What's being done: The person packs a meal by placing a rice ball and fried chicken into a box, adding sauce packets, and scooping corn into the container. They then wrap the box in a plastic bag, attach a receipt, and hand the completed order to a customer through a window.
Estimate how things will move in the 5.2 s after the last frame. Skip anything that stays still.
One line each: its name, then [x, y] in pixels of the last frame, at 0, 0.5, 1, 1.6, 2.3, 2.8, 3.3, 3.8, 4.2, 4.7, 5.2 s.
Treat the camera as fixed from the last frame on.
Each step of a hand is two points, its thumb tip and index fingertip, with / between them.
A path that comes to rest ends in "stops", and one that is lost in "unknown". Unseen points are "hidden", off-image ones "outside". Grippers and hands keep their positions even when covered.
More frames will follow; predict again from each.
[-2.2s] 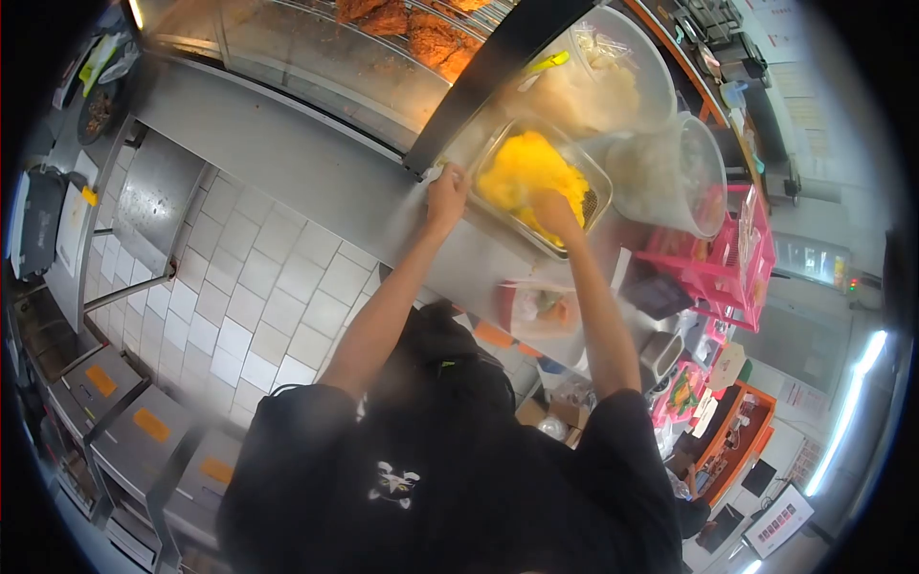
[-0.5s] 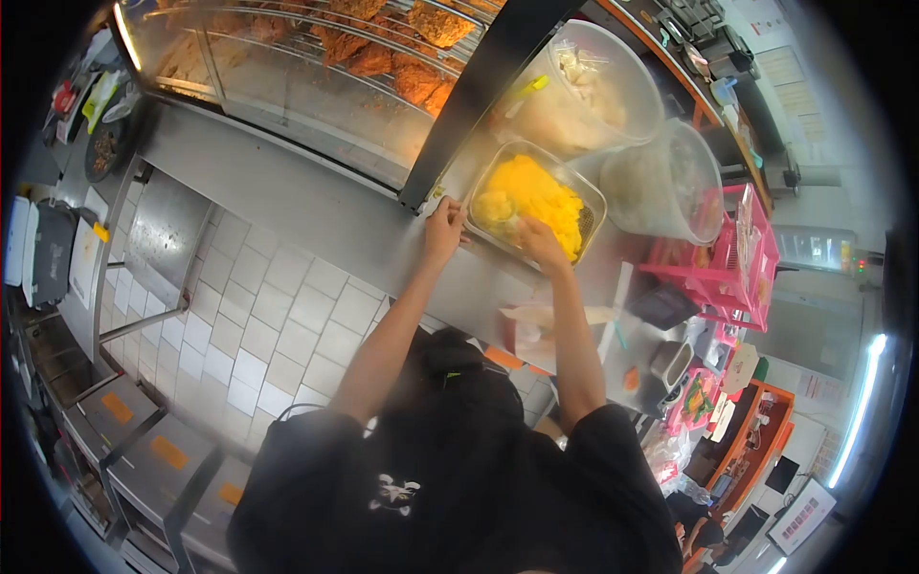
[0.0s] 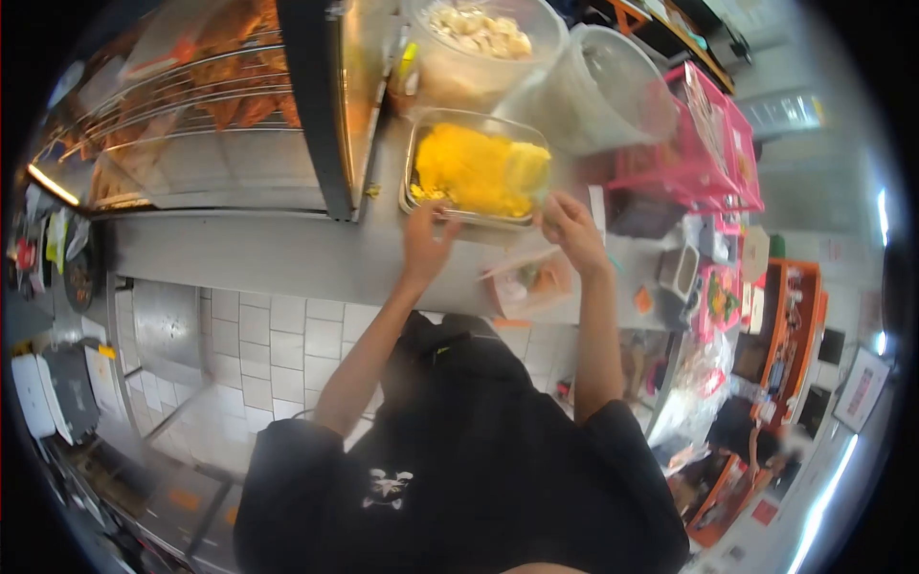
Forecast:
light green measuring scoop: [528, 172] [574, 277] [585, 263] [436, 194] stops
white and red takeout box: [528, 283] [534, 286] [539, 273] [539, 274] [527, 276] [532, 277] [566, 280] [558, 281] [536, 282] [531, 279] [533, 292]
left hand: [458, 222]/[444, 203] [516, 257]/[520, 249] [518, 242]/[530, 230] [521, 256]/[535, 246] [505, 260]/[466, 246] [494, 240]/[480, 243] [503, 247]/[500, 249] [502, 247]/[495, 251] [499, 271]/[489, 259] [513, 259]/[495, 261] [519, 313]/[546, 267]
right hand: [550, 199]/[537, 206] [578, 303]/[574, 299] [588, 288]/[588, 281] [535, 192]/[529, 195] [573, 261]/[569, 265] [604, 258]/[584, 266] [569, 305]/[578, 283] [535, 324]/[541, 300] [574, 285]/[573, 278] [576, 272]/[566, 278] [552, 313]/[560, 267]

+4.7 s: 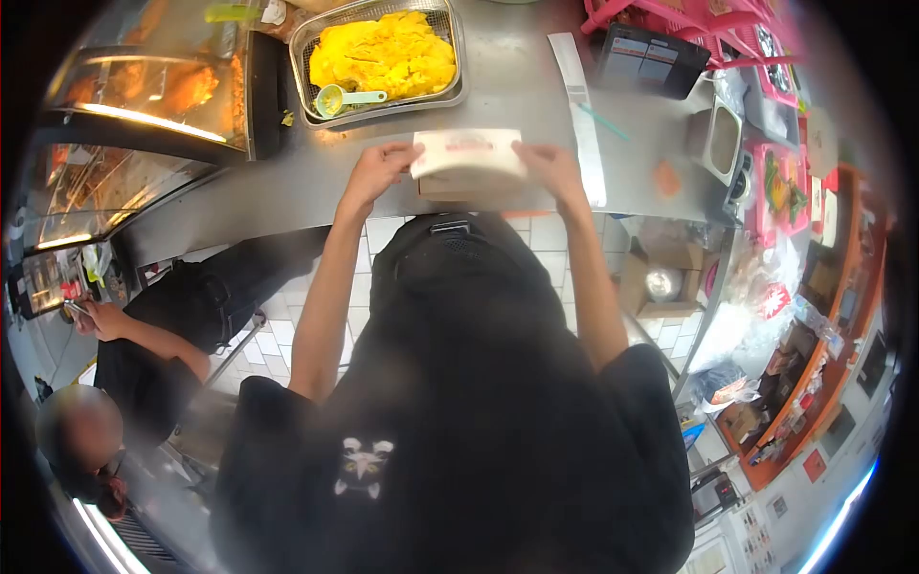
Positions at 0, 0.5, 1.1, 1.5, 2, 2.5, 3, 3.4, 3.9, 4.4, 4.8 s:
white and red takeout box: [467, 162] [469, 178] [475, 174] [523, 155] [544, 145] [532, 147] [526, 145] [524, 141] [530, 152] [452, 134] [462, 144]
clear plastic bag: hidden hidden hidden hidden hidden hidden hidden hidden hidden [713, 335] [781, 391]
left hand: [418, 144]/[416, 150] [446, 208]/[464, 144] [465, 213]/[481, 162] [521, 190]/[516, 144] [541, 173]/[540, 125] [539, 177]/[531, 125] [540, 174]/[527, 124] [537, 180]/[526, 129] [527, 158]/[514, 116] [454, 144]/[443, 104] [747, 287]/[762, 259]
right hand: [516, 143]/[522, 154] [497, 202]/[490, 140] [496, 210]/[480, 176] [735, 198]/[750, 207] [731, 222]/[724, 222] [690, 226]/[687, 231] [537, 167]/[537, 175] [535, 169]/[543, 172] [725, 305]/[721, 304] [716, 336]/[715, 338] [806, 387]/[806, 385]

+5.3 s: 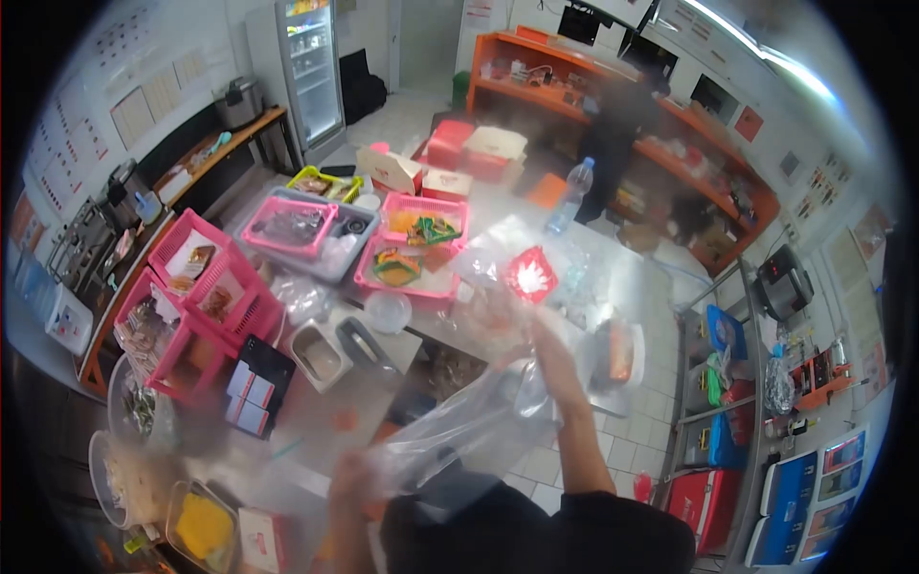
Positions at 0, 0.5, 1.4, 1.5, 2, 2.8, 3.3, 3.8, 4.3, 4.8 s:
clear plastic bag: [459, 428] [354, 444] [338, 435] [341, 429] [321, 426] [373, 506] [350, 521] [314, 537] [328, 468] [319, 471]
left hand: [369, 470]/[378, 455] [320, 474]/[315, 473] [312, 486]/[267, 470] [331, 458]/[314, 449] [284, 456]/[271, 447] [352, 554]/[338, 543] [308, 558]/[310, 559] outside [317, 496]/[302, 483] [308, 496]/[279, 480]
right hand: [531, 331]/[517, 321] [387, 412]/[392, 392] [386, 392]/[393, 379] [345, 421]/[353, 400] [330, 402]/[332, 389] [402, 469]/[396, 465] [351, 503]/[342, 476] [331, 544]/[296, 515] [328, 477]/[318, 457] [322, 455]/[303, 453]

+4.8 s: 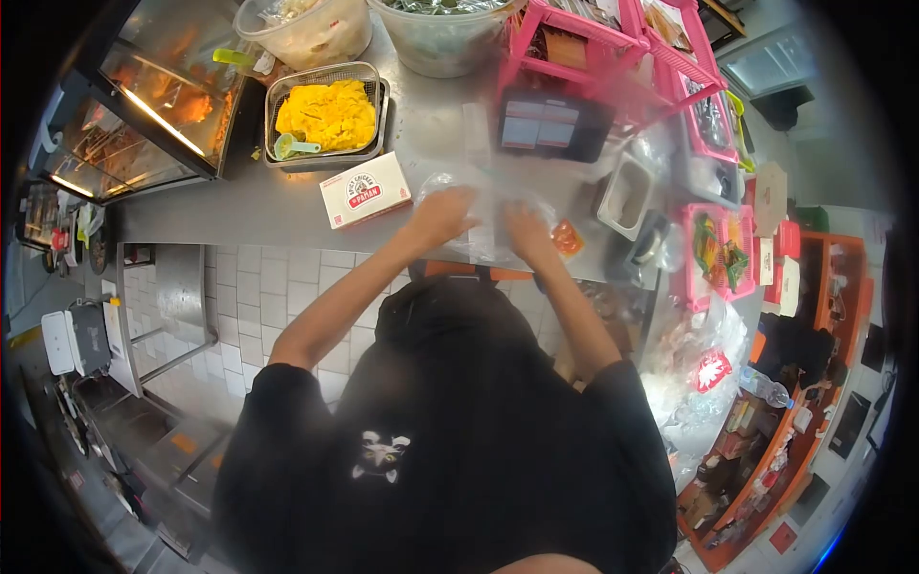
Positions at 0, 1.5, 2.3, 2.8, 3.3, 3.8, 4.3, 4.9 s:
white and red takeout box: [365, 191] [380, 188] [502, 209] [512, 219] [512, 219] [512, 219] [512, 219] [525, 167]
clear plastic bag: [485, 222] [469, 219] [503, 235] [486, 221] [489, 216] [487, 212] [495, 194] [508, 128]
left hand: [469, 234]/[471, 193] [353, 231]/[354, 171] [453, 243]/[485, 189] [450, 223]/[435, 215] [406, 189]/[406, 192] [493, 213]/[477, 177] [509, 220]/[507, 181] [514, 117]/[516, 83]
right hand: [517, 227]/[508, 205] [780, 168]/[779, 169] [523, 252]/[522, 233] [536, 223]/[546, 225] [574, 223]/[580, 214] [484, 217]/[512, 154] [421, 202]/[437, 163] [565, 165]/[546, 156]

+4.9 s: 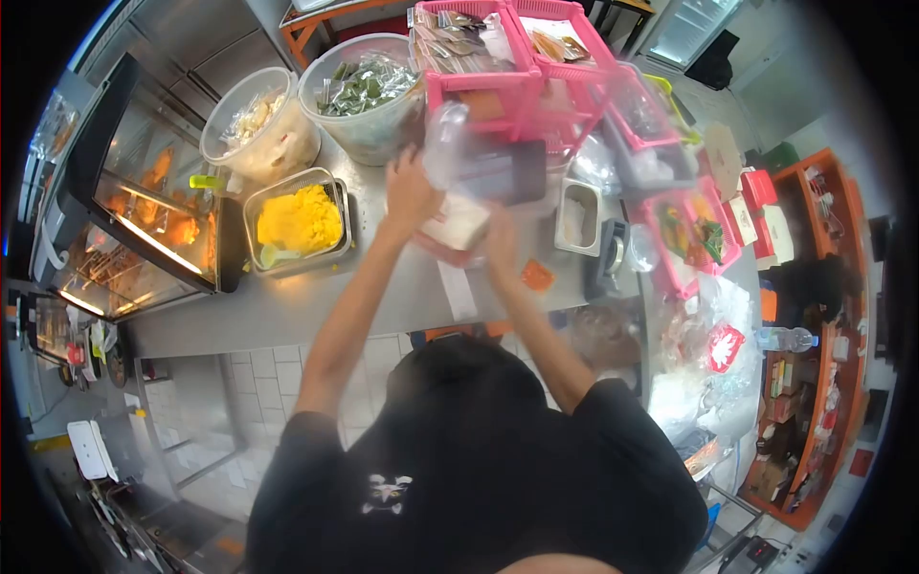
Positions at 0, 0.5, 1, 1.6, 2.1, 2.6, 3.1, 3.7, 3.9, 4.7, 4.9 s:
white and red takeout box: [454, 227] [377, 241] [432, 284] [418, 278] [416, 285] [420, 285] [415, 289] [409, 294] [410, 284] stops
clear plastic bag: [452, 194] [356, 241] [430, 299] [416, 290] [425, 302] [430, 296] [401, 271] [403, 274] [413, 273] stops
long white paper receipt: [457, 287] [457, 287] [457, 287] [457, 287] [457, 287] [457, 287] [457, 287] [457, 287] [457, 287] [440, 242] [426, 198]
left hand: [447, 183]/[440, 152] [353, 234]/[332, 210] [424, 288]/[421, 270] [413, 295]/[411, 286] [405, 293]/[407, 280] [410, 291]/[413, 284] [412, 277]/[414, 283] [412, 278]/[413, 284] [408, 279]/[411, 276] [437, 222]/[428, 226] [415, 182]/[410, 188]
right hand: [500, 211]/[485, 208] [490, 227]/[504, 196] [561, 195]/[565, 194] [577, 203]/[581, 204] [432, 253]/[431, 253] [434, 281]/[433, 287] [426, 274]/[423, 276] [419, 279]/[423, 280] [428, 271]/[429, 267] [490, 257]/[494, 250] [511, 259]/[512, 255]

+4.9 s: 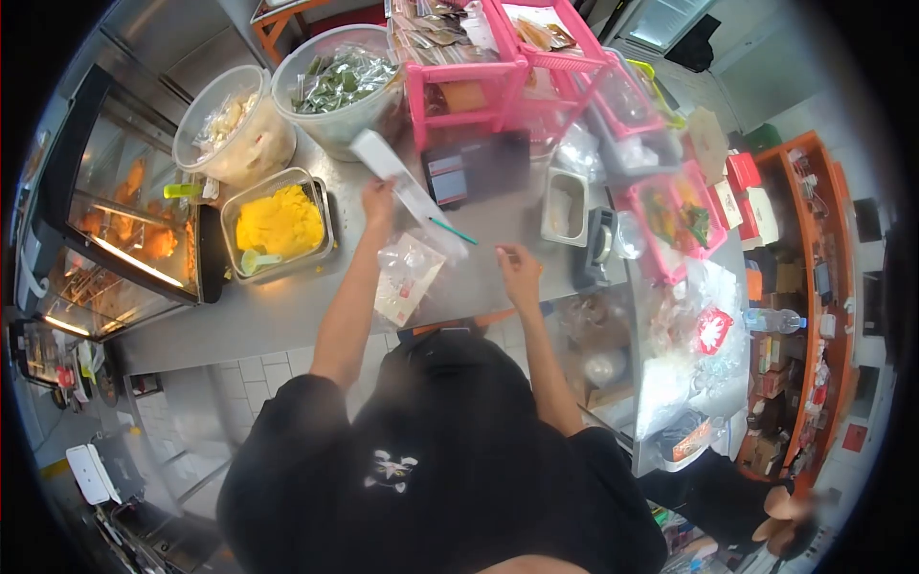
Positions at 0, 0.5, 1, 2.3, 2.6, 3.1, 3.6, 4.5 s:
long white paper receipt: [409, 194] [351, 186] [310, 244] [458, 293] [451, 297] [399, 297] [423, 301] [423, 269]
small torn white paper slip: hidden hidden [384, 186] [464, 223] stops
left hand: [396, 177]/[391, 184] [355, 170]/[350, 170] [321, 215]/[326, 223] [465, 269]/[461, 274] [466, 271]/[465, 273] [393, 314]/[390, 312] [433, 308]/[439, 310] [418, 310]/[413, 311]
right hand: [499, 253]/[499, 249] [361, 179]/[357, 156] [379, 178]/[382, 164] [559, 283]/[562, 287] [476, 276]/[484, 270] [430, 236]/[433, 229] [418, 253]/[421, 243] [608, 259]/[605, 263]

